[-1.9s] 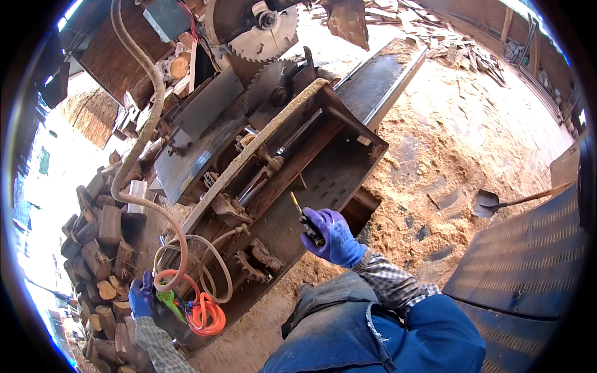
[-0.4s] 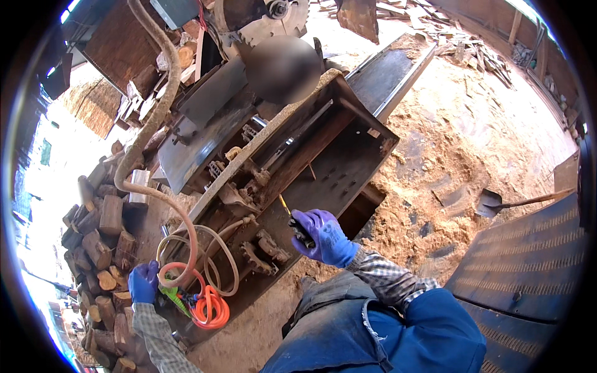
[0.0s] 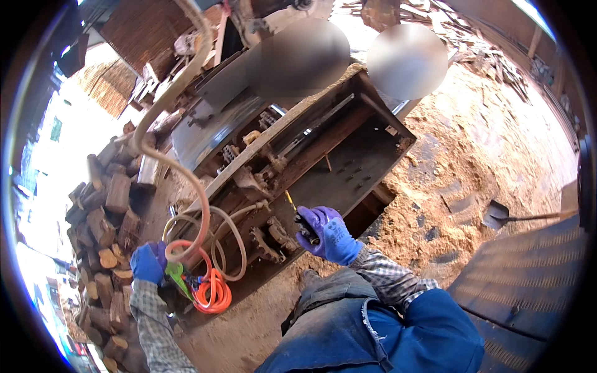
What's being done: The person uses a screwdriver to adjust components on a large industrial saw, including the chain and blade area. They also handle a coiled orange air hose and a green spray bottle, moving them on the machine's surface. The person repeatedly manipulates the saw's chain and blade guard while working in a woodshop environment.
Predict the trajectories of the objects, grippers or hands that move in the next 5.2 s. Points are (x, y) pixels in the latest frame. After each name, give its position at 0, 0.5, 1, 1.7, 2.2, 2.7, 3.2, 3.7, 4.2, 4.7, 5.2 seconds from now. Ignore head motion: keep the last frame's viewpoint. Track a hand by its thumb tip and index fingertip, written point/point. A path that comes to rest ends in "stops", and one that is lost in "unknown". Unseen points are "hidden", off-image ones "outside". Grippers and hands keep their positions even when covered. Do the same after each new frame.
black screwdriver-like tool with yellow tip: (304, 226) (309, 229) (309, 221) (315, 223) (322, 215) (324, 211) (325, 214) (318, 216) (345, 129) (314, 156) (277, 196)
left hand: (163, 244)/(158, 255) (163, 236)/(164, 247) (168, 233)/(163, 243) (166, 242)/(155, 249) (160, 238)/(156, 247) (161, 243)/(153, 247) (158, 243)/(151, 248) (161, 241)/(157, 251) stops
right hand: (300, 236)/(301, 207) (305, 237)/(303, 212) (304, 230)/(301, 204) (311, 231)/(314, 203) (317, 225)/(322, 200) (319, 222)/(325, 195) (322, 224)/(327, 197) (314, 226)/(316, 199) (343, 135)/(351, 121) (316, 162)/(322, 147) (276, 205)/(281, 182)

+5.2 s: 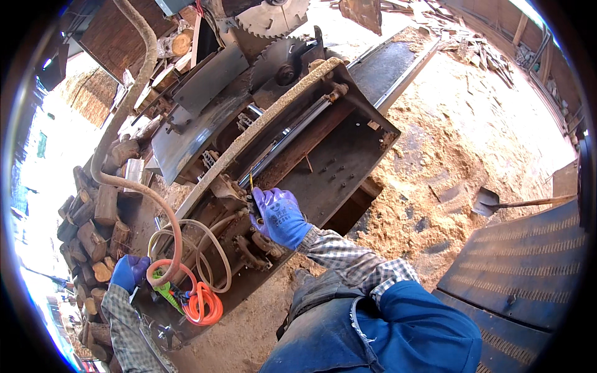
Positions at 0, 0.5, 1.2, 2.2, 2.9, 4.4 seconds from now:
black screwdriver-like tool with yellow tip: (254, 206) (289, 207) (302, 212) (317, 211) (317, 213) (288, 128)
left hand: (145, 259)/(143, 272) (144, 261)/(146, 269) (151, 273)/(147, 263) (149, 261)/(148, 257) (151, 265)/(146, 261) (147, 270)/(142, 267)
right hand: (254, 215)/(257, 191) (285, 217)/(290, 191) (298, 219)/(303, 195) (309, 220)/(311, 197) (311, 219)/(319, 193) (288, 136)/(295, 121)

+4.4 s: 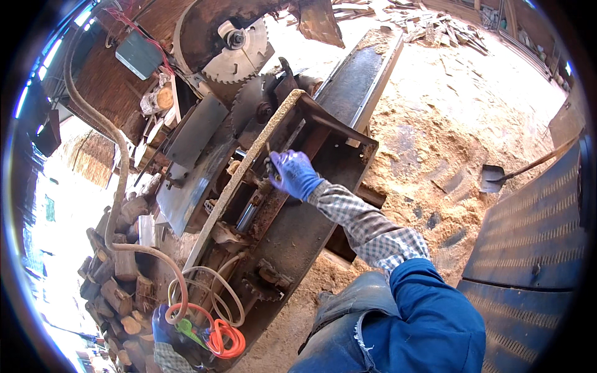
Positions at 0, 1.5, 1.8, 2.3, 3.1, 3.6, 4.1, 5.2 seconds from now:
black screwdriver-like tool with yellow tip: (271, 168) (288, 142) (285, 148) (262, 208) (320, 212) (330, 211) (355, 223) (325, 314)
left hand: (173, 314)/(168, 312) (176, 314)/(170, 312) (174, 313)/(170, 310) (166, 307)/(167, 307) (171, 309)/(167, 307) (165, 306)/(166, 313) (165, 310)/(166, 303) (164, 289)/(174, 294)
right hand: (273, 175)/(276, 159) (287, 146)/(292, 135) (283, 155)/(289, 138) (266, 218)/(264, 196) (320, 223)/(319, 198) (327, 220)/(328, 197) (350, 233)/(350, 209) (322, 320)/(314, 302)

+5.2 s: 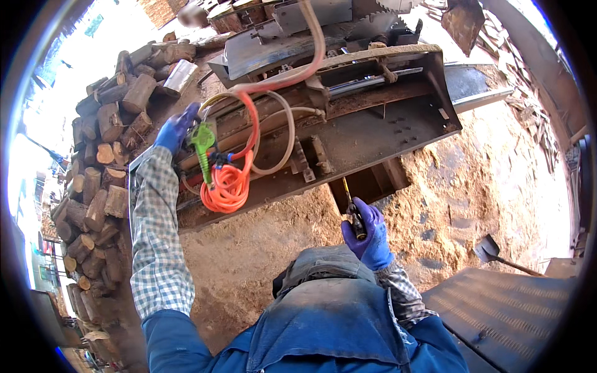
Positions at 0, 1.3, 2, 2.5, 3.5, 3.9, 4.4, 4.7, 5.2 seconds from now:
black screwdriver-like tool with yellow tip: (355, 217) (310, 254) (324, 234) (323, 232) (362, 229) (340, 234) (333, 222) (336, 220) (344, 227)
rusty steel sliding saw carriage: (312, 124) (312, 124) (312, 124) (312, 124) (312, 124) (312, 124) (312, 124) (312, 124) (284, 135)
left hand: (193, 105)/(193, 121) (199, 103)/(194, 115) (202, 110)/(195, 112) (201, 112)/(192, 111) (196, 105)/(184, 123) (191, 109)/(180, 125) (202, 110)/(185, 123) (210, 109)/(195, 118) (138, 202)/(125, 200)
right hand: (345, 223)/(356, 198) (302, 264)/(311, 243) (318, 243)/(324, 221) (317, 243)/(324, 222) (353, 234)/(366, 213) (333, 240)/(343, 220) (324, 228)/(335, 207) (325, 225)/(338, 204) (335, 234)/(343, 214)

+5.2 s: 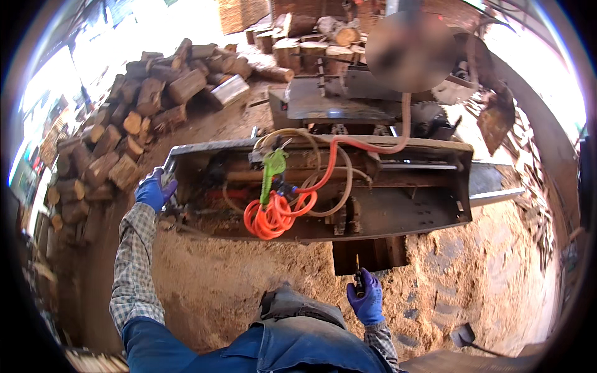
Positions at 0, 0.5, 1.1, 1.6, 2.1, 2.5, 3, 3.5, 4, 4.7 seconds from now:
black screwdriver-like tool with yellow tip: (359, 282) (343, 278) (329, 299) (314, 300) (270, 271) (251, 234) (255, 227) (289, 227) (422, 213) (415, 201)
rusty steel sliding saw carriage: (331, 186) (322, 182) (325, 188) (332, 172) (338, 168) (291, 168) (285, 163) (331, 159) (338, 150) (332, 150)
left hand: (174, 182)/(159, 173) (222, 140)/(215, 139) (229, 126)/(223, 126) (235, 113)/(230, 113) (259, 112)/(253, 104) (215, 141)/(212, 116) (214, 138)/(206, 119) (206, 129)/(204, 112) (210, 133)/(208, 128) (205, 131)/(201, 132)
right hand: (349, 286)/(362, 270) (336, 288)/(343, 269) (322, 304)/(333, 288) (306, 303)/(318, 288) (267, 279)/(271, 256) (254, 243)/(252, 218) (262, 237)/(256, 216) (290, 239)/(290, 226) (419, 224)/(425, 215) (409, 221)/(413, 204)

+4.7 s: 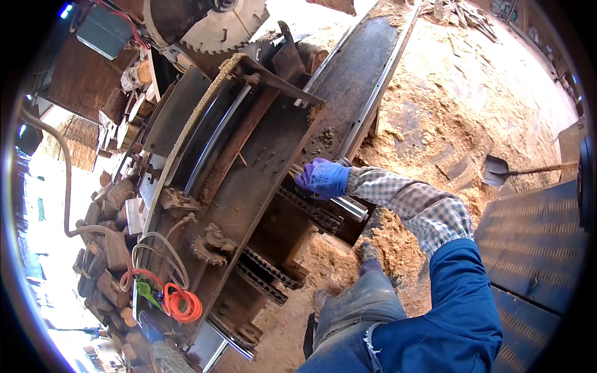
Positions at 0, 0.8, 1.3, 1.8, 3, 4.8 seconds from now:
black screwdriver-like tool with yellow tip: (300, 173) (364, 283) (378, 286) (378, 303) (308, 348) hidden
rusty steel sliding saw carriage: (201, 214) (220, 203) (234, 225) (212, 226) (176, 278) (153, 321)
left hand: (141, 308)/(142, 307) (137, 264)/(141, 269) (138, 281)/(142, 287) (132, 278)/(138, 285) (168, 335)/(163, 328) (175, 351)/(178, 343)
right hand: (317, 197)/(302, 178) (358, 291)/(361, 273) (371, 295)/(374, 276) (371, 309)/(373, 293) (304, 350)/(302, 342) (227, 329)/(221, 322)

